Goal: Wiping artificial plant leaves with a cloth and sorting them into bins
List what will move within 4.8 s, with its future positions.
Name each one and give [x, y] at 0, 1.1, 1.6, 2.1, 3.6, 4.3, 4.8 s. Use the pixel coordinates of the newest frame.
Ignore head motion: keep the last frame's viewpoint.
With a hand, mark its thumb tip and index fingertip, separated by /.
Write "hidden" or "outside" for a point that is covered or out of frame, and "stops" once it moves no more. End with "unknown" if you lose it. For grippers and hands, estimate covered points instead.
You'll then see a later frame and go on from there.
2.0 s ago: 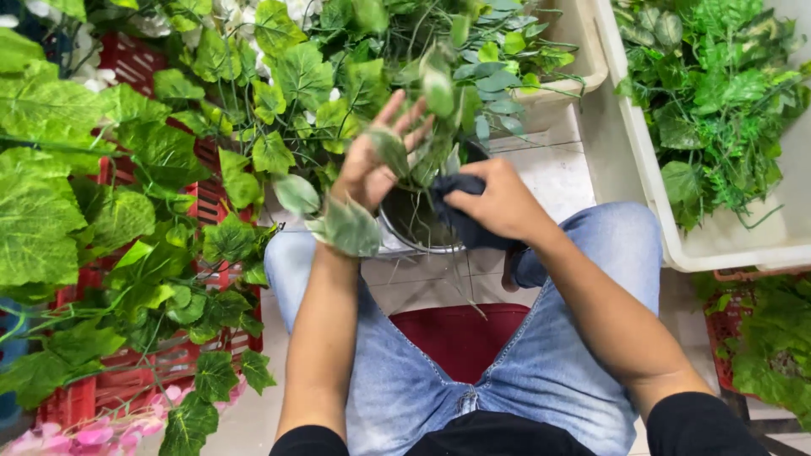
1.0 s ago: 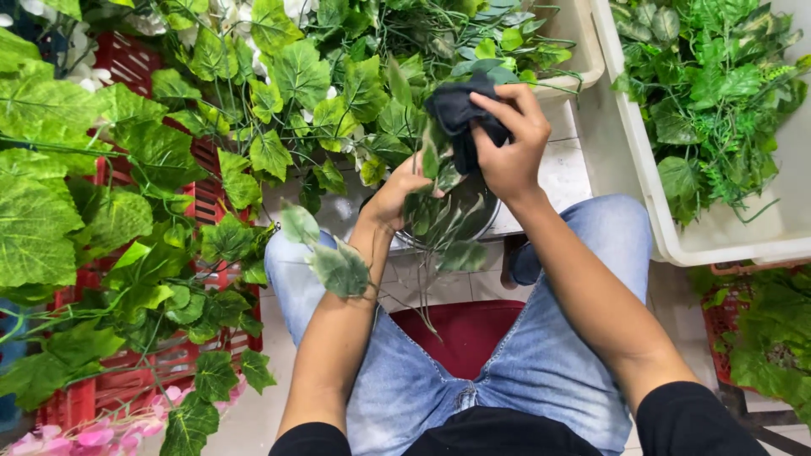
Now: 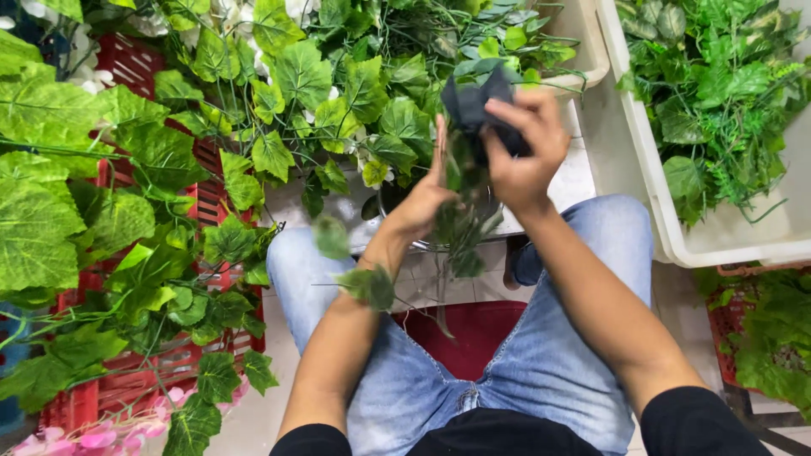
black cloth: [479, 108] [444, 221] [458, 181] [488, 158] [450, 155] [451, 162] [450, 168]
pale variegated leaf sprig: [431, 209] [378, 170] [423, 184] [477, 95] [481, 110] [485, 106] [479, 109]
left hand: [460, 201]/[438, 115] [384, 118]/[351, 66] [406, 140]/[343, 69] [402, 132]/[411, 96] [411, 143]/[391, 81] [410, 135]/[397, 74] [420, 148]/[400, 81]
right hand: [485, 119]/[491, 105] [452, 239]/[444, 206] [460, 195]/[457, 174] [477, 141]/[493, 133] [434, 163]/[443, 158] [436, 147]/[448, 157] [432, 147]/[438, 157]

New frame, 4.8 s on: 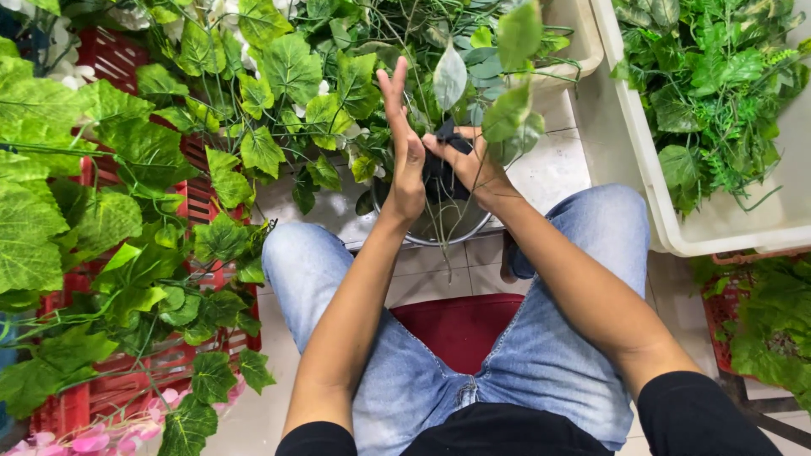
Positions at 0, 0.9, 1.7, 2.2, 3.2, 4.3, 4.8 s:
black cloth: [444, 162] [488, 132] [463, 143] [509, 141] hidden [490, 173] [490, 173]
pale variegated leaf sprig: [471, 101] [487, 89] [466, 106] [445, 105] outside [747, 16] outside
left hand: [412, 141]/[390, 73] [412, 151]/[452, 160] [435, 154]/[455, 165] [450, 166]/[443, 173] [623, 22]/[632, 50] [740, 49]/[720, 23] [743, 80]/[751, 38]
right hand: [425, 140]/[432, 150] [479, 107]/[487, 107] [455, 132]/[459, 122] [509, 122]/[519, 118] [741, 41]/[667, 26] [801, 50]/outside [770, 58]/[792, 33]

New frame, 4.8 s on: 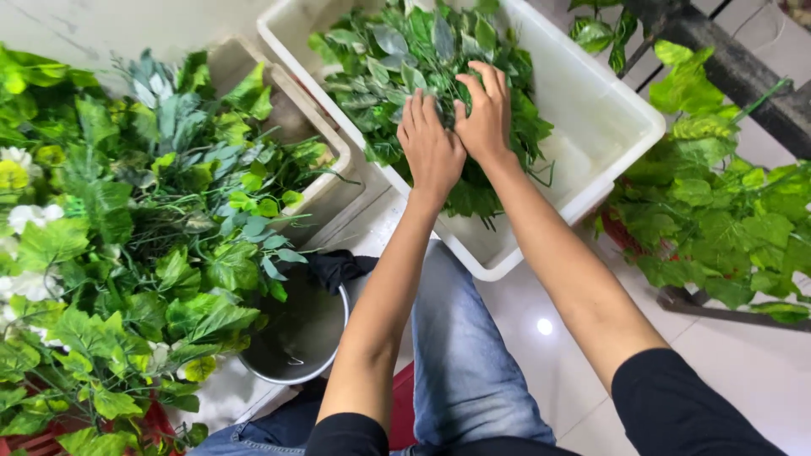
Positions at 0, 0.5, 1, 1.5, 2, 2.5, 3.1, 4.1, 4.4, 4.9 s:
pale variegated leaf sprig: [412, 57] [390, 122] stops
broad green leaf sprig: hidden hidden hidden [161, 343] [148, 235] [144, 191] [259, 158] [237, 259] [222, 306] [188, 325]
left hand: [449, 126]/[432, 96] [293, 213]/[284, 198] [265, 366]/[256, 350] [257, 368]/[247, 344] [126, 266]/[110, 253] [124, 242]/[133, 235] [183, 224]/[179, 209] [164, 425]/[214, 405] [253, 373]/[249, 356] [230, 366]/[209, 316]
right hand: [460, 97]/[457, 76] [293, 196]/[268, 191] [253, 347]/[238, 349] [239, 340]/[217, 353] [137, 241]/[137, 228] [142, 221]/[144, 222] [223, 184]/[217, 176] [252, 317]/[263, 332] [250, 369]/[273, 383] [311, 277]/[316, 259]

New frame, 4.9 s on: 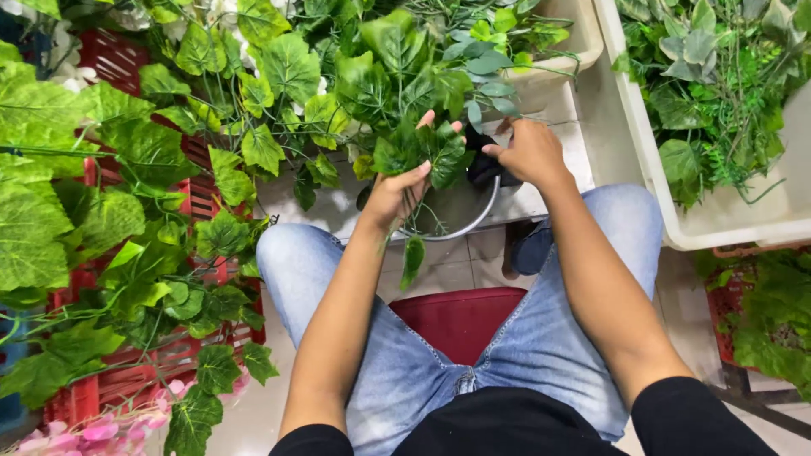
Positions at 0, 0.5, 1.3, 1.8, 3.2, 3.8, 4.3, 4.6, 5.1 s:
black cloth: [487, 160] [484, 144] [474, 132] [463, 138] [461, 161] [470, 121] [480, 109] [441, 137] [437, 130]
broad green leaf sprig: [408, 108] [399, 105] [380, 102] [374, 100] [404, 101] [394, 95] [398, 109] [394, 103] [423, 93]
left hand: [435, 164]/[432, 110] [420, 155]/[421, 104] [404, 148]/[400, 95] [400, 149]/[397, 94] [419, 153]/[413, 105] [428, 153]/[424, 134] [431, 150]/[426, 105] [420, 155]/[421, 142] [443, 166]/[441, 149]
right hand: [486, 149]/[497, 137] [506, 111]/[495, 112] [473, 112]/[475, 101] [466, 126]/[458, 104] [473, 122]/[472, 148] [493, 117]/[494, 102] [492, 119]/[467, 96] [460, 157]/[430, 140] [457, 135]/[431, 119]

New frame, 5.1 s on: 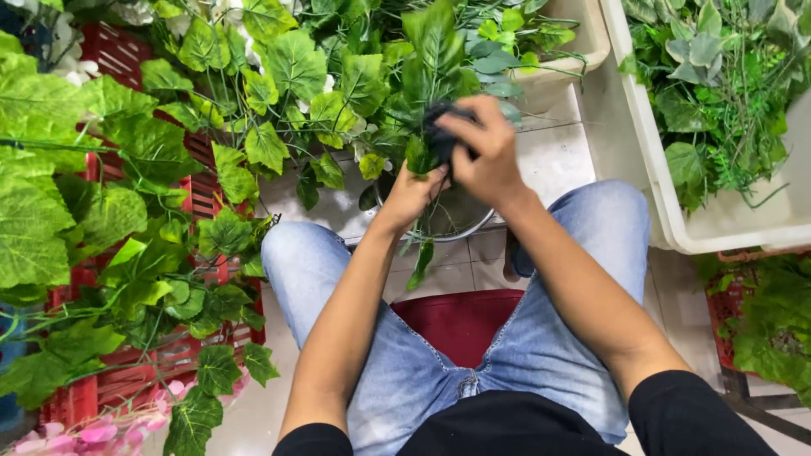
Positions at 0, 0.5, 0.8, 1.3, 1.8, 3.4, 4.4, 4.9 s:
black cloth: [444, 132] [490, 118] [449, 167] [473, 125] [460, 149] [451, 195] [453, 202] [489, 137]
broad green leaf sprig: [428, 95] [362, 89] [373, 88] [401, 71] [306, 136] [428, 94] [403, 105] [396, 108]
left hand: [447, 168]/[445, 152] [390, 110]/[418, 90] [397, 103]/[413, 74] [450, 158]/[453, 138] [419, 130]/[417, 121] [444, 192]/[444, 170] [417, 147]/[416, 96] [420, 148]/[414, 97]
right hand: [463, 137]/[438, 121] [502, 134]/[485, 105] [451, 172]/[444, 164] [475, 127]/[470, 117] [463, 155]/[456, 137] [448, 166]/[446, 149] [437, 189]/[433, 162] [507, 128]/[485, 107]

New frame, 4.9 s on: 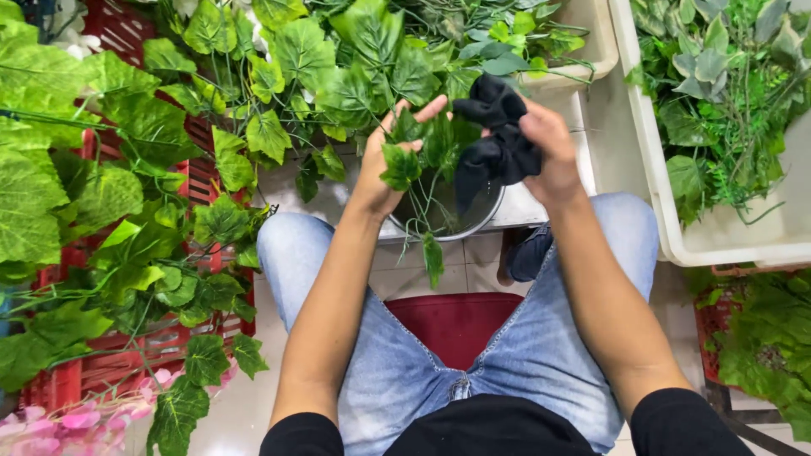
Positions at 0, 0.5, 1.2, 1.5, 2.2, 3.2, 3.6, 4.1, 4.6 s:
black cloth: [494, 139] [491, 132] [493, 129] [520, 115] [498, 128] [476, 152] [462, 170] [452, 185] [482, 173]
broad green leaf sprig: [403, 104] [423, 116] [439, 139] [441, 129] [443, 136] [447, 115] [442, 123] [439, 130] [435, 135]
left hand: [425, 146]/[422, 94] [447, 185]/[434, 122] [439, 198]/[458, 136] [439, 186]/[443, 156] [444, 191]/[462, 140] [469, 195]/[450, 119] [415, 134]/[413, 101] [449, 150]/[440, 128] [430, 139]/[421, 113]
right hand: [514, 131]/[492, 109] [489, 121]/[483, 103] [492, 111]/[490, 99] [506, 116]/[511, 112] [498, 110]/[503, 98] [458, 150]/[464, 138] [444, 172]/[453, 160] [431, 189]/[437, 181] [482, 134]/[485, 121]

